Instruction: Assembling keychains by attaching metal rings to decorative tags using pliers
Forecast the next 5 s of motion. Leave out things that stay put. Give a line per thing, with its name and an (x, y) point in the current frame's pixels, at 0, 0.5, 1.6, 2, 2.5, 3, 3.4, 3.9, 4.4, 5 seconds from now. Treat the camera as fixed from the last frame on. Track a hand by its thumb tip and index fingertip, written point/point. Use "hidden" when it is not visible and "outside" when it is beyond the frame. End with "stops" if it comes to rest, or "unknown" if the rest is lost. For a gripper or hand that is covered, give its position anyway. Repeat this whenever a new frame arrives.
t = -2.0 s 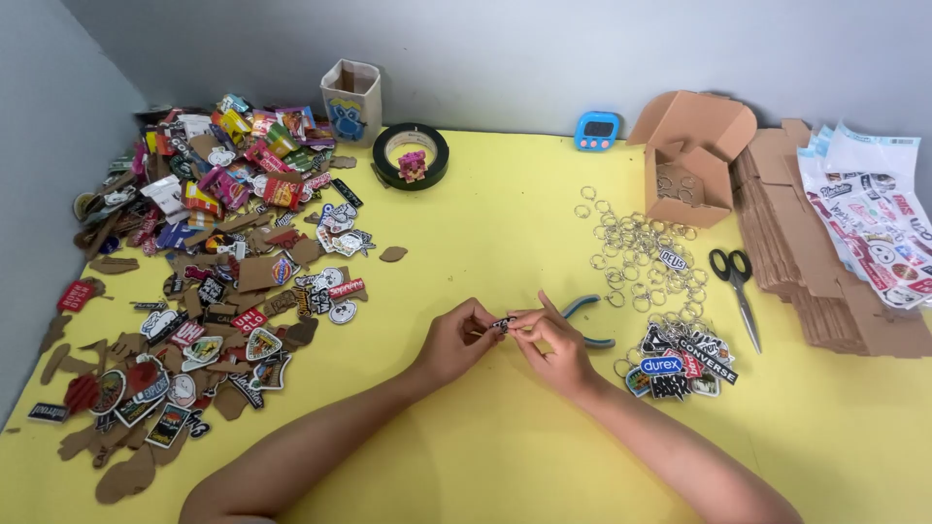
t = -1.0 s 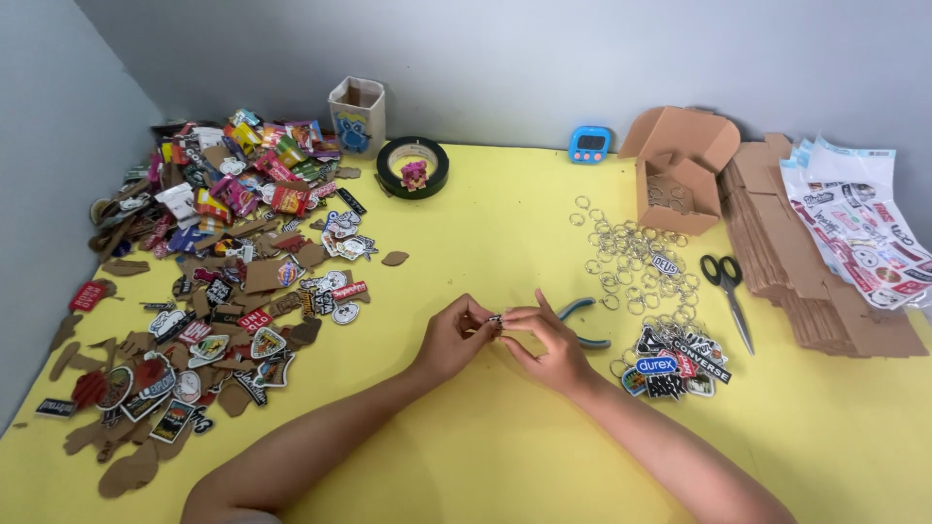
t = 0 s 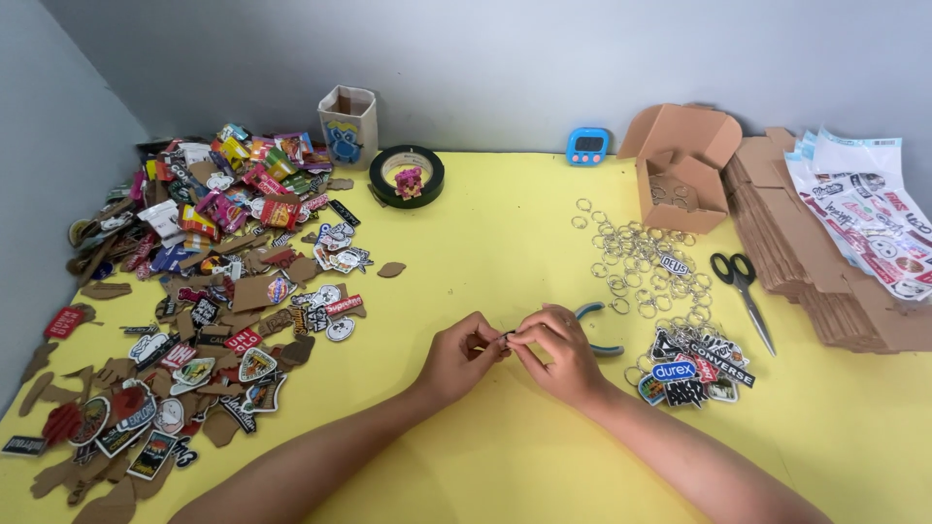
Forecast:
left hand: (505, 345)/(495, 344) (505, 343)/(496, 342) (504, 348)/(485, 324) (507, 347)/(486, 326) (505, 348)/(487, 325) (500, 342)/(479, 321) stops

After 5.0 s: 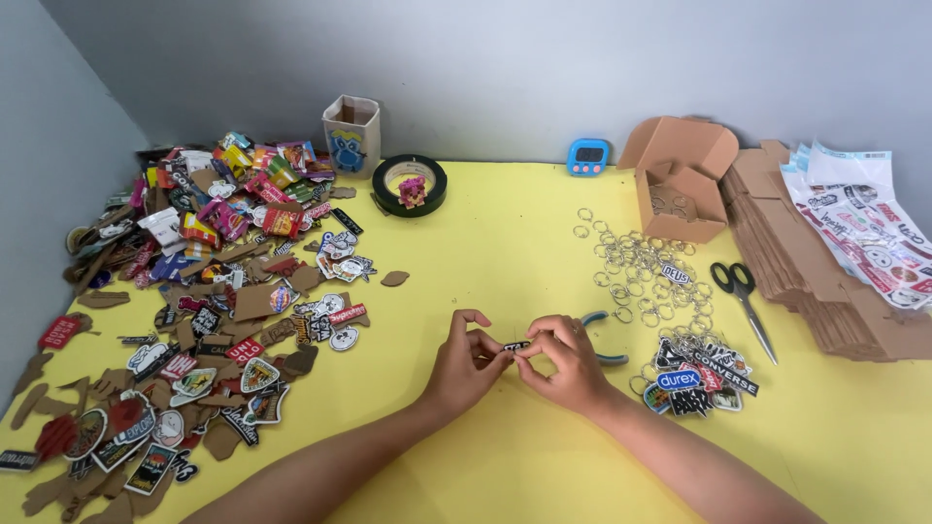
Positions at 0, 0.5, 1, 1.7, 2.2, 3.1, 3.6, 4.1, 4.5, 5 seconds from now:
right hand: (519, 355)/(527, 357) (519, 349)/(518, 349) (522, 346)/(528, 346) (519, 350)/(514, 341) (540, 344)/(539, 346) (524, 349)/(524, 350) (524, 349)/(527, 351) (521, 354)/(528, 359) (518, 359)/(528, 364) (521, 347)/(531, 348)

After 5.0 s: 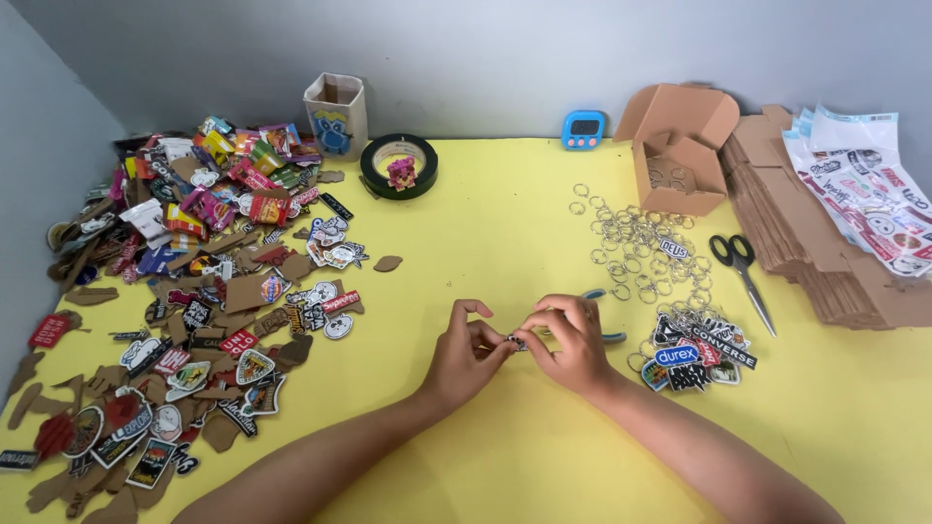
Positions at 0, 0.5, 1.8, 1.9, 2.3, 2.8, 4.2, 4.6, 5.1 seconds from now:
black Star Wars tag: (514, 341) (506, 328) (510, 334) (507, 331) (507, 333) (504, 330) (501, 320) stops
thin metal needle: hidden hidden hidden (507, 320) (506, 326) hidden (525, 330) (518, 360) (518, 360)
left hand: (512, 346)/(487, 319) (502, 333)/(475, 309) (508, 340)/(481, 312) (504, 336)/(476, 309) (504, 337)/(476, 311) (505, 337)/(478, 311) (494, 326)/(468, 306) (491, 321)/(476, 320) (493, 326)/(484, 317)
right hand: (519, 328)/(528, 329) (513, 336)/(520, 332) (521, 329)/(528, 330) (517, 334)/(524, 336) (521, 331)/(526, 329) (514, 338)/(516, 334) (536, 336)/(537, 332) (518, 342)/(520, 338) (601, 265)/(599, 256)

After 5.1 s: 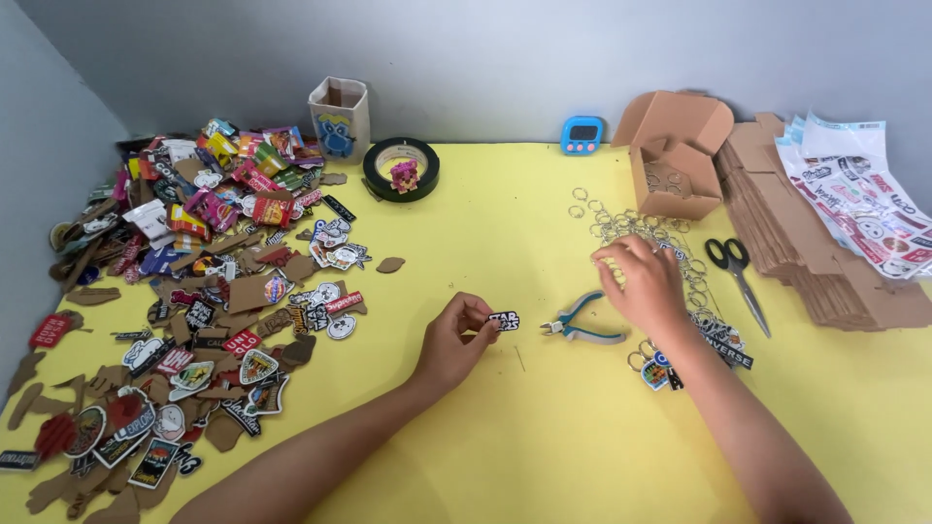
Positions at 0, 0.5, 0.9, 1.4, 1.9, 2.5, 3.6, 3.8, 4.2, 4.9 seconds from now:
black Star Wars tag: (502, 320) (505, 325) (504, 326) (505, 326) (508, 343) stops
blue-handled pliers: (574, 323) (574, 323) (574, 323) (574, 323) (574, 323) (574, 323) (574, 323) (564, 325) (590, 288) (542, 344)
metal key ring with chain: hidden hidden hidden (631, 260) (570, 298) (529, 337) (510, 338) (511, 339) (511, 337) (516, 342)
left hand: (495, 326)/(486, 317) (497, 329)/(488, 321) (498, 331)/(489, 322) (497, 330)/(490, 322) (499, 345)/(494, 329) (525, 360)/(523, 353) (511, 340)/(509, 337) stops
right hand: (601, 266)/(598, 258) (619, 270)/(618, 264) (631, 273)/(630, 268) (628, 266)/(631, 261) (581, 300)/(571, 306) (540, 337)/(530, 337) (561, 365)/(568, 309) (572, 337)/(567, 305) (613, 283)/(568, 276) (545, 351)/(543, 336)

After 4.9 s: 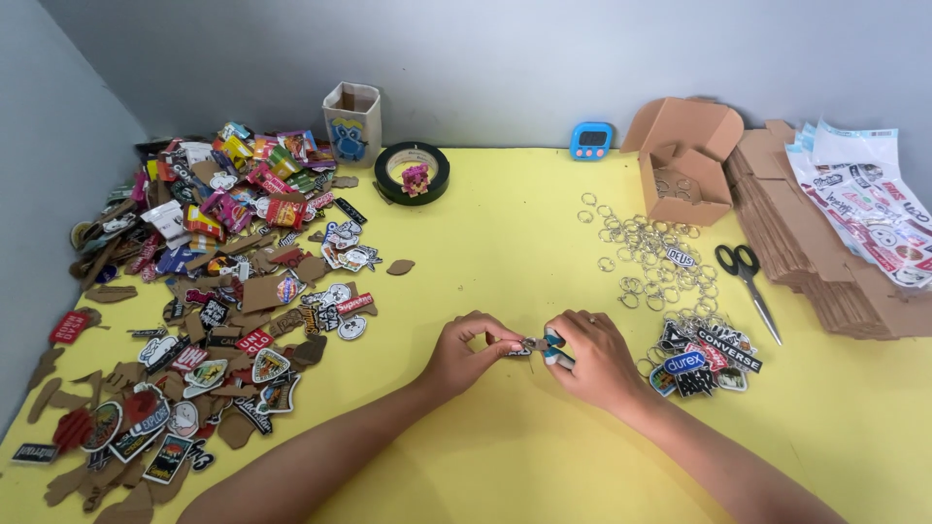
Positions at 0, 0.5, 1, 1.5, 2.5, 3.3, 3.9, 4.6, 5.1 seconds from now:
blue-handled pliers: (552, 346) (553, 347) (551, 351) (550, 354) (568, 329) (580, 321) stops
left hand: (520, 348)/(518, 341) (523, 348)/(523, 337) (524, 351)/(525, 359) (513, 355)/(506, 370) (522, 349)/(526, 363) (525, 356)/(529, 356) (529, 355)/(524, 330) (530, 364)/(531, 332) (524, 349)/(516, 327)
right hand: (553, 355)/(551, 339) (558, 349)/(559, 344) (559, 351)/(558, 348) (560, 353)/(558, 349) (547, 349)/(559, 306) (533, 359)/(530, 353) (537, 349)/(533, 346) (531, 361)/(533, 347) (537, 348)/(529, 344)

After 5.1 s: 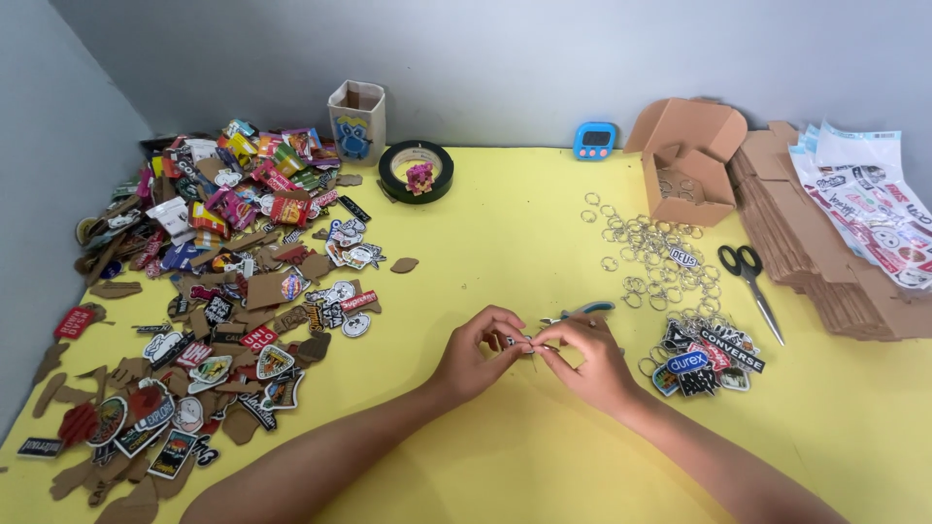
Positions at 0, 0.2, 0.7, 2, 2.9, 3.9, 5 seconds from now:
metal key ring with chain: (530, 345) (530, 343) (552, 334) (532, 342) (533, 341) (534, 349) (535, 356)
left hand: (527, 348)/(520, 326) (529, 348)/(520, 332) (512, 349)/(509, 329) (520, 353)/(516, 348) (522, 346)/(516, 343) (520, 356)/(518, 353) (529, 358)/(518, 359)

